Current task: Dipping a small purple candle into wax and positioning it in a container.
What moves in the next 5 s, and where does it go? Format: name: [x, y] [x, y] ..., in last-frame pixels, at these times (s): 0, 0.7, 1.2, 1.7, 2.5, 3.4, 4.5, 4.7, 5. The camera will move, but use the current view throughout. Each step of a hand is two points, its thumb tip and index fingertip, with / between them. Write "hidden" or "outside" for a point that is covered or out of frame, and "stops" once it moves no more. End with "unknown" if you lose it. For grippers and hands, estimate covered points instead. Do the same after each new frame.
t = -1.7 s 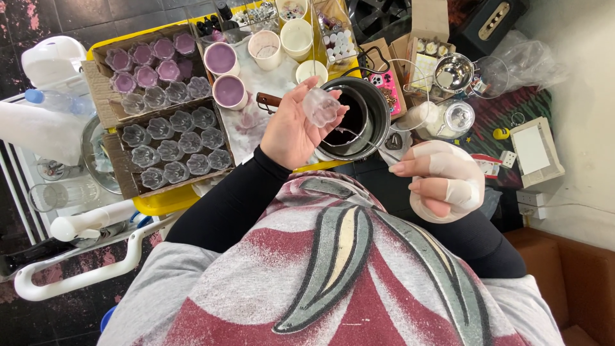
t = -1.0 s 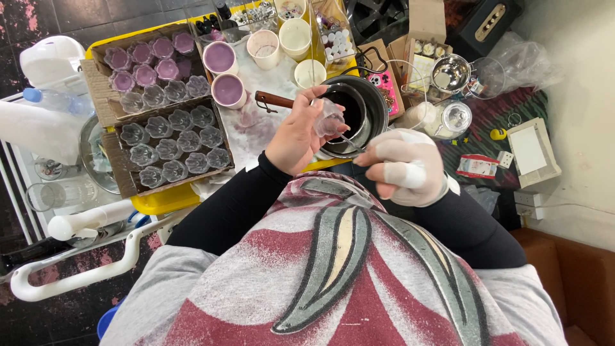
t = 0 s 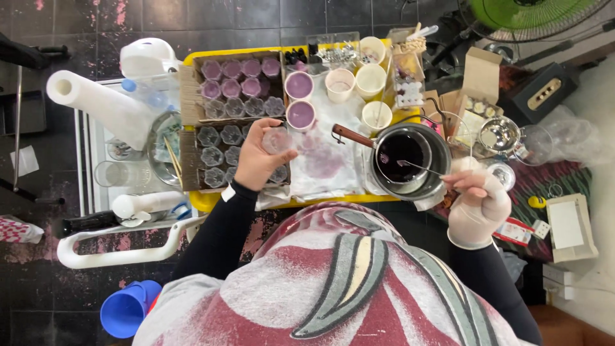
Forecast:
clear faceted cup: [276, 140] [254, 74] [340, 154] [404, 155] stops
thin metal spatula: [425, 169] [429, 162] [445, 164] [444, 172] [466, 160] [468, 159] [469, 155] [474, 156] [468, 162]
left hand: [296, 151]/[280, 125] [278, 94]/[257, 74] [327, 176]/[319, 142] [342, 173]/[323, 132] [374, 152]/[374, 131] [372, 143]/[372, 132] stops
right hand: [476, 192]/[462, 182] [479, 172]/[464, 175] [507, 179]/[485, 178] [478, 171]/[468, 169] [550, 157]/[531, 154] [521, 144]/[507, 140] [509, 136]/[498, 133] [547, 138]/[524, 133] [538, 141]/[517, 140]

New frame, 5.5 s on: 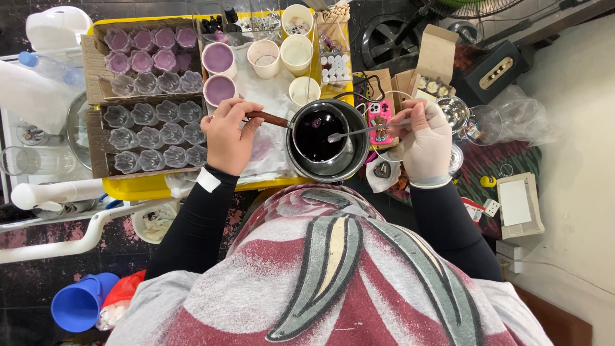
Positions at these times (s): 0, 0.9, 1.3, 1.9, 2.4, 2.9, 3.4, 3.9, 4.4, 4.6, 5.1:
thin metal spatula: [365, 131] [370, 129] [380, 86] [381, 137] [366, 146] [370, 151] [370, 150] [380, 150] [373, 150] [365, 148] [254, 88]
purple candle in faceted cup: [164, 61] [164, 61] [164, 61] [164, 61] [187, 58] [204, 55] [211, 77] [258, 134] [273, 160] [277, 168] [285, 173]
left hand: [260, 120]/[259, 111] [267, 118]/[266, 110] [273, 117]/[272, 107] [221, 83]/[206, 70] [216, 71]/[182, 57] [215, 67]/[185, 55] [193, 62]/[202, 67] [259, 147]/[254, 125] [273, 170]/[262, 145] [275, 177]/[263, 156] [269, 182]/[258, 148]
right hand: [421, 106]/[407, 105] [408, 103]/[401, 99] [387, 96]/[385, 87] [435, 129]/[425, 126] [414, 135]/[405, 131] [420, 141]/[414, 135] [424, 146]/[419, 137] [449, 172]/[434, 155] [441, 170]/[421, 154] [434, 167]/[414, 150] [286, 98]/[278, 91]

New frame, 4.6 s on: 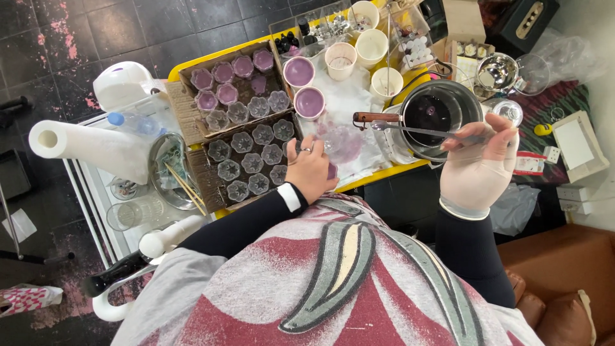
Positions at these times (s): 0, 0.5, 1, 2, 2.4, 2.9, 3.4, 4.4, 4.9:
thin metal spatula: [432, 133] [318, 103] [293, 89] [260, 72] [259, 75] [255, 78] [263, 76] [255, 89] [247, 92]
clear faceted cup: [258, 107] [258, 107] [258, 107] [258, 107] [258, 107] [258, 107] [242, 102] [195, 122] [199, 123]
left hand: [338, 180]/[321, 163] [334, 186]/[317, 157] [263, 142]/[251, 131] [264, 113]/[247, 86] [261, 117]/[244, 88] [256, 104]/[239, 84] [259, 114]/[240, 100] [216, 128]/[196, 108] [216, 128]/[194, 107]
right hand: [519, 135]/[490, 123] [353, 104]/[340, 99] [267, 66]/[267, 59] [266, 54]/[262, 55] [266, 56]/[263, 59] [263, 58]/[261, 60] [272, 59]/[269, 59] [261, 66]/[258, 67] [253, 67]/[251, 68]

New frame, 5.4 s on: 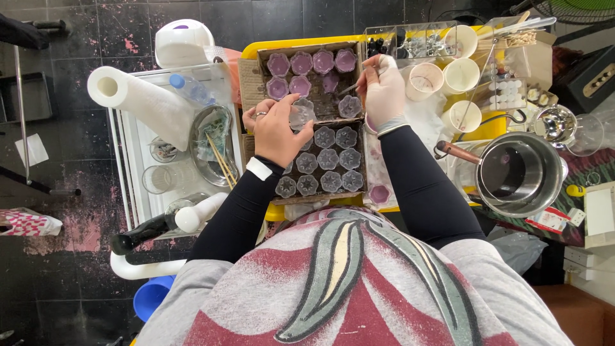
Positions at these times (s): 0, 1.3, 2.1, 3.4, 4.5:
thin metal spatula: [350, 88] [356, 89] [370, 82] [368, 88] [367, 97]
clear faceted cup: [349, 107] [349, 107] [347, 104] [302, 102] [278, 114]
left hand: [311, 125]/[297, 96] [311, 116]/[295, 84] [363, 114]/[334, 107] [315, 105]/[304, 76] [286, 121]/[258, 81]
right hand: [366, 67]/[364, 65] [376, 66]/[375, 67] [401, 63]/[397, 61] [400, 69]/[397, 65] [385, 74]/[383, 73]

